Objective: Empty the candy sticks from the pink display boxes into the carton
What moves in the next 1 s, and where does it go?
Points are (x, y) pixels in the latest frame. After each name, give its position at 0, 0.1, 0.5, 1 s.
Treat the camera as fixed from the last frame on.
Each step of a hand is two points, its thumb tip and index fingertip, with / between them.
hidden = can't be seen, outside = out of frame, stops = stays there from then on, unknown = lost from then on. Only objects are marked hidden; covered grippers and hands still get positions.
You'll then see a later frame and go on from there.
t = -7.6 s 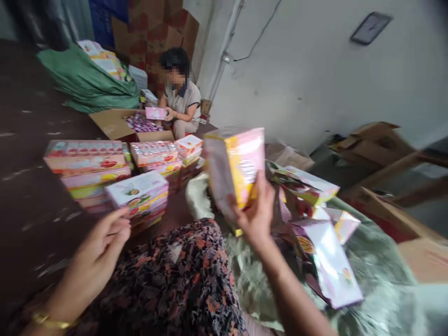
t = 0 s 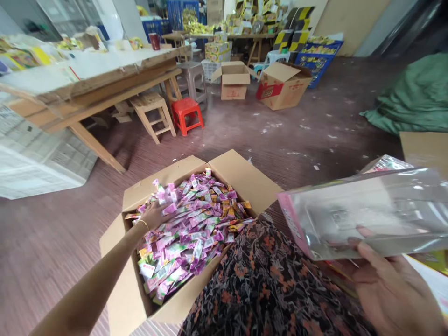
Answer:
pink and yellow display box: (364, 215) (369, 225) (362, 200) (368, 217)
left hand: (172, 212)/(167, 204) (169, 215)/(165, 204) (198, 244)/(200, 213) (176, 237)/(193, 214)
right hand: (351, 242)/(360, 231) (363, 251)/(374, 239) (343, 231)/(353, 220) (351, 243)/(358, 232)

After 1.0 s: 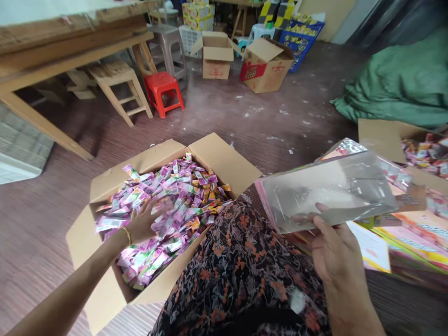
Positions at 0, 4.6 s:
pink and yellow display box: (370, 247) (413, 232)
left hand: (154, 227)/(172, 203) (287, 203)/(283, 192)
right hand: (311, 216)/(317, 207) (420, 222)/(386, 206)

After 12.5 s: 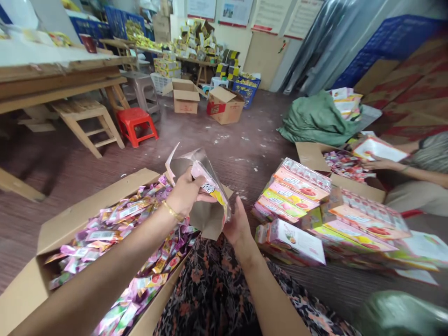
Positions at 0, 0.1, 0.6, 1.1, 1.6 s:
pink and yellow display box: (202, 191) (203, 191) (238, 191) (251, 205) (265, 215)
left hand: (205, 177)/(205, 171) (208, 176)/(208, 170) (167, 226)/(164, 207) (177, 229)/(178, 210) (155, 270)/(162, 237)

